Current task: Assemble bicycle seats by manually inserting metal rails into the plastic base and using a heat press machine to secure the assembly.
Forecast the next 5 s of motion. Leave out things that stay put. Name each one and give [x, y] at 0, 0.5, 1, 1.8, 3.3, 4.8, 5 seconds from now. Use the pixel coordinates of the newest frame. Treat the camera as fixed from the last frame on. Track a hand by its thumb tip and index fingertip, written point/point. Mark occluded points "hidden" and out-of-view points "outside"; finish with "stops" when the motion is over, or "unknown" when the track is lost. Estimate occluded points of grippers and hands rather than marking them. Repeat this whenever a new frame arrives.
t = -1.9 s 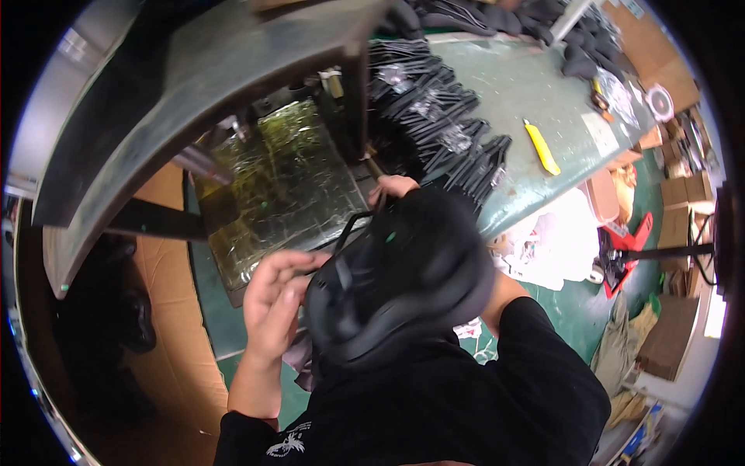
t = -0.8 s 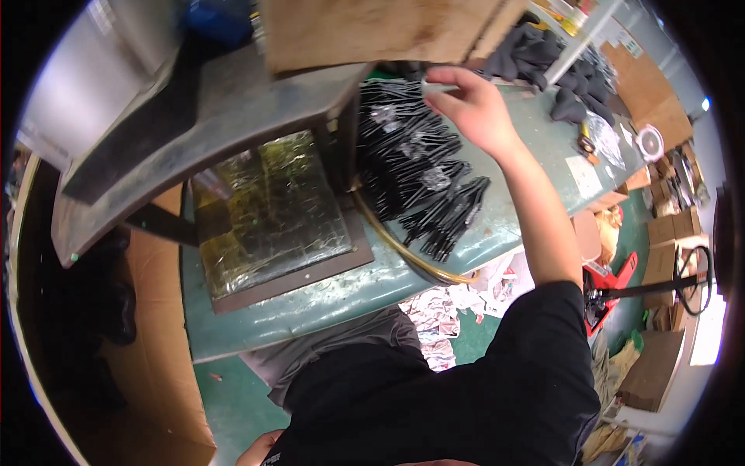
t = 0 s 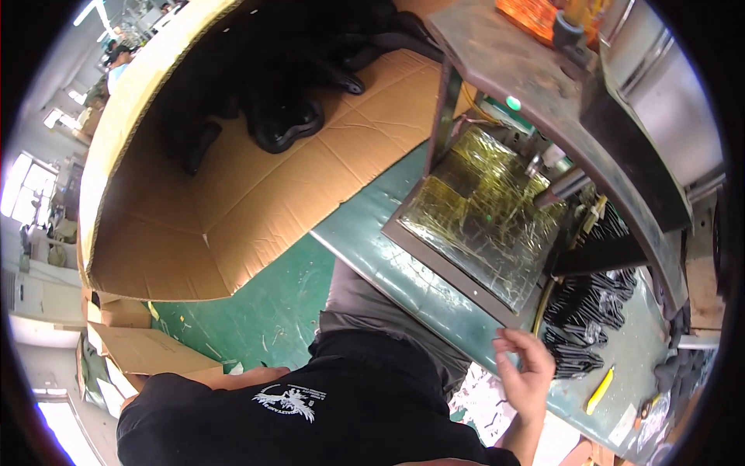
black bicycle saddle with green sticker: hidden hidden hidden hidden hidden [218, 167] [254, 177]
wide black saddle with green sticker: [279, 114] [279, 114] [279, 114] [279, 114] [279, 114] [279, 114] [320, 131]
pile of black bicycle saddles: [256, 70] [256, 70] [256, 70] [256, 70] [256, 70] [279, 72] [284, 73]
left hand: [282, 386]/[291, 379] [299, 367]/[296, 345] [306, 369]/[311, 362] [304, 377]/[311, 369] [188, 72]/[174, 82] [173, 121]/[188, 115] [209, 113]/[223, 101]
right hand: [500, 357]/[505, 333] [421, 350]/[422, 329] [415, 351]/[415, 333] [416, 348]/[415, 330] [445, 285]/[443, 276] [437, 283]/[436, 271] [437, 283]/[436, 269]

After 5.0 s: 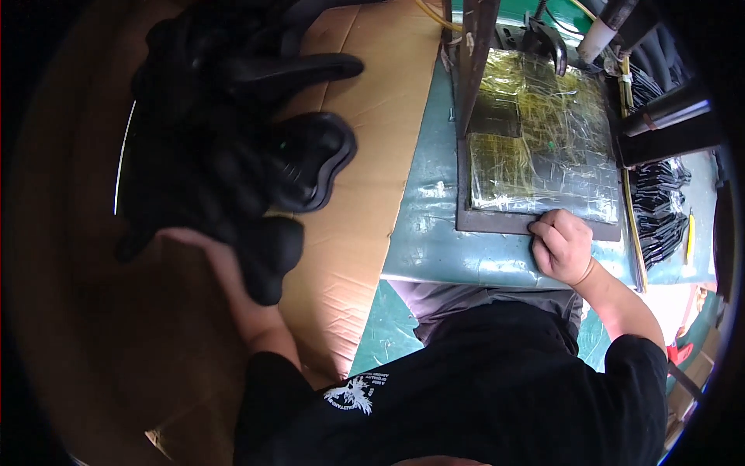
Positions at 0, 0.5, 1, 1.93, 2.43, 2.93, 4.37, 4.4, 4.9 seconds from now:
black bicycle saddle with green sticker: [263, 250] [347, 207] [356, 206] [356, 206] [356, 206] [356, 206] [470, 215] [473, 216] [489, 213]
wide black saddle with green sticker: [298, 157] [395, 90] [403, 114] [403, 114] [403, 114] [403, 114] hidden hidden hidden
pile of black bicycle saddles: [204, 128] [236, 114] [258, 79] [243, 70] [239, 78] [231, 106] [284, 111] stops
left hand: [166, 230]/[170, 203] [195, 140]/[209, 103] [230, 21]/[224, 22] [151, 120]/[159, 118] [167, 172]/[181, 162] [232, 159]/[236, 155] [466, 247]/[434, 195] [471, 246]/[436, 191] [489, 211]/[476, 166]
right hand: [539, 239]/[534, 228] [539, 237]/[532, 226] [540, 240]/[535, 229] [536, 247]/[533, 235] [532, 246]/[528, 233] [525, 244]/[521, 232] [682, 230]/[678, 214] [682, 228]/[677, 212] [683, 218]/[680, 200]

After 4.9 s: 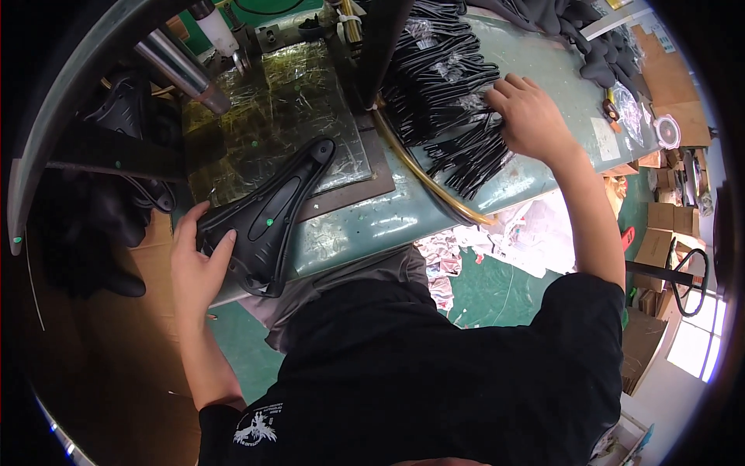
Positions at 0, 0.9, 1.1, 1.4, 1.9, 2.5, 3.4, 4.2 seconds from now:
black bicycle saddle with green sticker: [263, 221] [332, 262] [341, 268] [343, 271] [346, 275] [299, 207] [265, 133] [425, 180]
bent black metal rail: [487, 126] [364, 276] [365, 287] [362, 304] [349, 308] [289, 192] [256, 109] hidden
left hand: [224, 232]/[200, 202] [268, 281]/[283, 246] [281, 286]/[294, 252] [282, 291]/[295, 256] [291, 303]/[307, 263] [245, 236]/[248, 208] [257, 144]/[240, 139] [223, 198]/[244, 175]
right hand: [509, 116]/[492, 99] [369, 259]/[361, 246] [374, 269]/[362, 256] [374, 290]/[362, 272] [348, 300]/[337, 282] [306, 221]/[298, 162] [273, 137]/[290, 89] [425, 144]/[430, 114]

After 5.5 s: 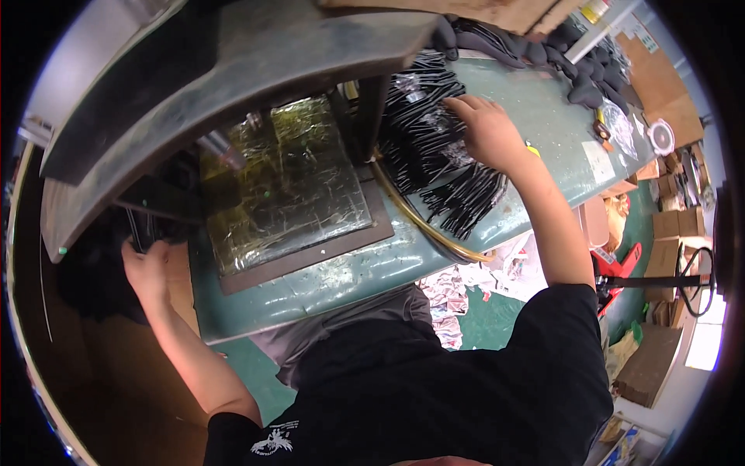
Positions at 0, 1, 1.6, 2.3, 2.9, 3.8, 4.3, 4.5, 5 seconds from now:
black bicycle saddle: [147, 224] [242, 258] [288, 297] [332, 311] [334, 312] [343, 317] [284, 222] [279, 197] [276, 189]
bent black metal rail: hidden [437, 108] [384, 268] [373, 318] [363, 324] [350, 348] [283, 203] [272, 178] [270, 168]
left hand: [160, 241]/[143, 231] [283, 288]/[273, 268] [266, 293]/[247, 270] [301, 318]/[305, 289] [295, 326]/[307, 301] [311, 342]/[328, 302] [249, 236]/[254, 222] [271, 205]/[263, 208] [268, 191]/[252, 188]
right hand: [471, 131]/[449, 101] [464, 114]/[445, 94] [398, 309]/[383, 239] [376, 303]/[363, 293] [369, 311]/[353, 302] [353, 339]/[342, 329] [304, 233]/[304, 192] [297, 205]/[293, 171] [280, 188]/[296, 146]

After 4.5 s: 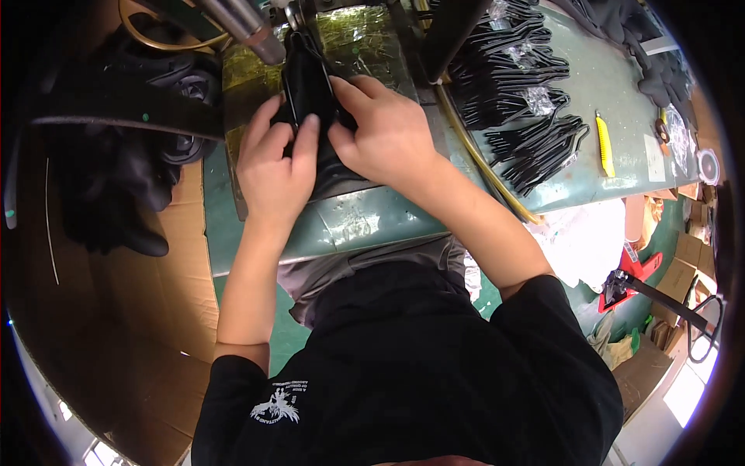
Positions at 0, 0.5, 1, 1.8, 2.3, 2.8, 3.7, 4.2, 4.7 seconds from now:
black bicycle saddle: [317, 114] [314, 104] [328, 124] [627, 25] hidden hidden hidden hidden hidden
large cardboard box: [116, 274] [116, 274] [116, 274] [116, 274] [116, 274] [123, 302] [108, 326] [132, 347] [133, 322]
pile of black bicycle saddles: [116, 175] [116, 175] [116, 175] [116, 175] [116, 175] [116, 175] [98, 200] [102, 228] [123, 242]
left hand: [305, 123]/[295, 126] [303, 107]/[282, 102] [286, 135]/[276, 106] unknown
right hand: [338, 125]/[337, 84] [319, 103]/[344, 57] [402, 125]/[380, 76] [613, 37]/[609, 41] [551, 43]/[548, 25] [378, 188]/[361, 174] [143, 209]/[144, 213] [157, 231]/[156, 228] [250, 307]/[247, 297]

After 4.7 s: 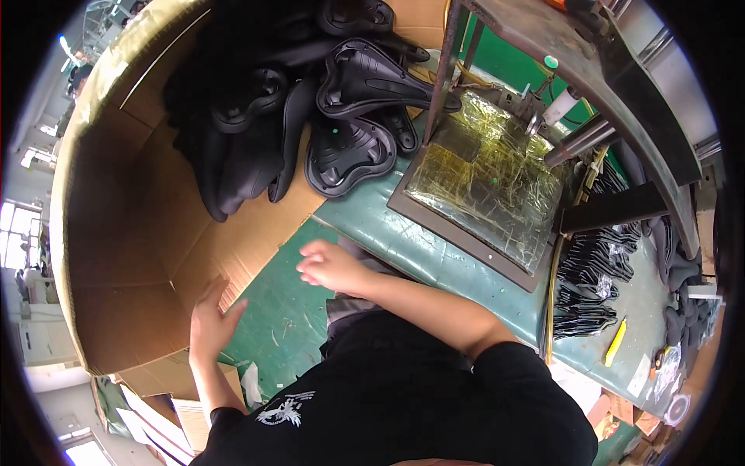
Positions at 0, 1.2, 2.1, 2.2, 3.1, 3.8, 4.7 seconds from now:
black bicycle saddle: hidden [317, 71] [437, 304] [446, 301] [470, 320] [471, 306] [506, 185]
bent black metal rail: hidden [633, 223] [615, 310] [576, 335] [471, 349] [485, 313] [522, 160]
left hand: [229, 298]/[221, 282] [307, 39]/[288, 25] [409, 272]/[418, 268] [419, 265]/[431, 261] [445, 310]/[469, 294] [448, 283]/[468, 266] [505, 169]/[493, 168]
right hand: [303, 265]/[301, 256] [631, 248]/[637, 222] [600, 336]/[622, 307] [567, 345]/[584, 310] [480, 344]/[478, 326] [492, 308]/[500, 286] [518, 188]/[537, 172]

